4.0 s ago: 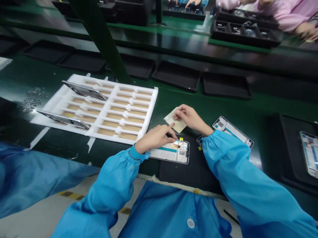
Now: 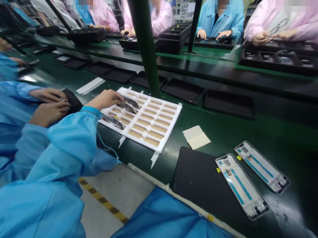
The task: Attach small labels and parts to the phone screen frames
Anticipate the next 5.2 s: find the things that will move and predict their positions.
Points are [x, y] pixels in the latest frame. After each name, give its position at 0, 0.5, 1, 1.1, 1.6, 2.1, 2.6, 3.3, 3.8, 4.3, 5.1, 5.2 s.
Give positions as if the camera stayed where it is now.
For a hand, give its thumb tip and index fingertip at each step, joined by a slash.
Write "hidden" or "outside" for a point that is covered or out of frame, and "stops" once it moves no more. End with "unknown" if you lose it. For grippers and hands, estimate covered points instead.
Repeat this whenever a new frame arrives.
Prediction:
phone screen frame with blue strips: hidden outside outside outside [271, 165] [209, 141] [203, 155] [200, 164] [197, 166] [204, 165] [219, 173] [221, 176]
shallow black plastic tray: outside outside outside outside outside outside [283, 110] [274, 114] stops
left hand: [125, 99]/[123, 101] [180, 151]/[187, 148] [241, 190]/[243, 192] [244, 190]/[246, 192] [243, 156]/[236, 148] [206, 132]/[201, 133] [198, 145]/[195, 148] [198, 156]/[197, 159] [198, 157]/[193, 160] [194, 162]/[197, 161] [202, 166]/[206, 166] [203, 167]/[206, 168]

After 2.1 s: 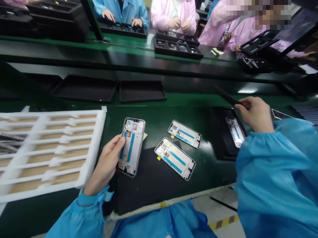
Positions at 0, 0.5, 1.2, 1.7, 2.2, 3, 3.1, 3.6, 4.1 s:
phone screen frame with blue strips: [131, 147] [133, 165] [132, 177] [133, 178] [136, 172] [137, 180] [141, 180] [144, 177] [143, 177]
shallow black plastic tray: [233, 100] [186, 90] [172, 99] stops
left hand: [129, 137]/[130, 137] [130, 152]/[132, 154] [133, 164]/[137, 165] [135, 164]/[135, 168] [128, 176]/[132, 171] [132, 177]/[136, 174] [133, 178]/[136, 177] [138, 180]/[141, 179] [136, 182]/[141, 178]
right hand: [236, 107]/[237, 104] [188, 101]/[185, 99] [129, 140]/[127, 141] [131, 134]/[128, 136] [133, 144]/[135, 141] [148, 178]/[146, 170] [153, 180]/[152, 176] [158, 177]/[149, 180] [158, 179]/[145, 178]

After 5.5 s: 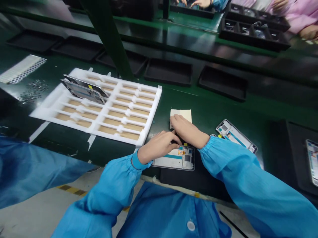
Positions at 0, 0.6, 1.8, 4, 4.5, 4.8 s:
phone screen frame with blue strips: [172, 157] [178, 153] [174, 153] [71, 108] stops
left hand: [179, 145]/[182, 147] [179, 147]/[184, 146] [171, 157]/[175, 155] [59, 101]/[52, 103] unknown
right hand: [175, 125]/[171, 127] [194, 133]/[197, 131] [185, 158]/[175, 155] unknown

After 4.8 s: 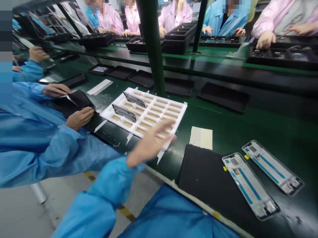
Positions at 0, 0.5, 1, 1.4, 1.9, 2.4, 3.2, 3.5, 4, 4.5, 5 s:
phone screen frame with blue strips: hidden [224, 155] [211, 156] [199, 159] [192, 163] [196, 165] [220, 164] [219, 163] [221, 164] [210, 157] [191, 163]
shallow black plastic tray: hidden outside [308, 113] [267, 101] stops
left hand: [170, 135]/[171, 118] [206, 146]/[204, 140] [207, 149]/[205, 152] [200, 158]/[201, 159] [198, 160]/[194, 161] [200, 162]/[194, 164] [207, 163]/[210, 163] [203, 164]/[206, 162] [206, 164]/[207, 163] [198, 157]/[205, 156] [197, 157]/[197, 158]

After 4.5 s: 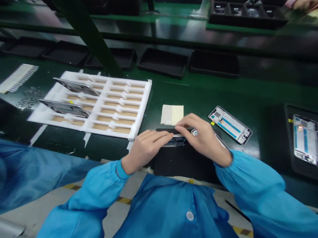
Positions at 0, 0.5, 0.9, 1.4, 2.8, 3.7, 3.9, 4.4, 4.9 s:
phone screen frame with blue strips: [170, 140] [160, 151] [161, 151] [166, 145] [164, 148] stops
pale yellow label sheet: [172, 115] [171, 113] [164, 114] [165, 111] stops
left hand: [165, 140]/[172, 137] [166, 139]/[168, 140] [166, 139]/[167, 141] [166, 146]/[170, 144] [158, 151]/[161, 149] stops
right hand: [175, 128]/[173, 129] [164, 121]/[160, 125] [165, 113]/[165, 116] [177, 139]/[174, 134] [178, 152]/[169, 145] [174, 153]/[165, 149] [173, 153]/[164, 150] [172, 152]/[165, 150] [173, 152]/[164, 147]

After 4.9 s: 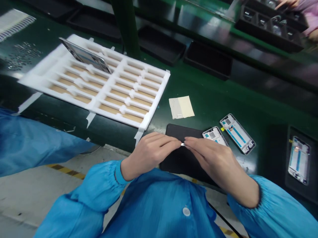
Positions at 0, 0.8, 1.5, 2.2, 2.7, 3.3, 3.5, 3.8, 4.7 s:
phone screen frame with blue strips: [182, 144] [186, 144] [197, 162] [196, 156] [202, 153] [216, 134] [221, 106] [204, 103] [217, 102]
phone screen frame with blue strips: [219, 144] [219, 144] [219, 144] [219, 144] [219, 144] [219, 144] [219, 144] [219, 144] [227, 148]
left hand: [174, 146]/[180, 146] [175, 146]/[182, 143] [187, 158]/[184, 151] [187, 161]/[183, 154] [180, 157]/[181, 150] [206, 123]/[201, 120] [207, 103]/[202, 97] [198, 122]/[198, 122] [215, 154]/[208, 139]
right hand: [192, 150]/[183, 143] [195, 150]/[191, 144] [189, 143]/[191, 145] [199, 142]/[200, 123] [203, 142]/[202, 117] [224, 119]/[233, 96] [228, 100]/[239, 89] [225, 100]/[230, 95] [239, 129]/[236, 124]

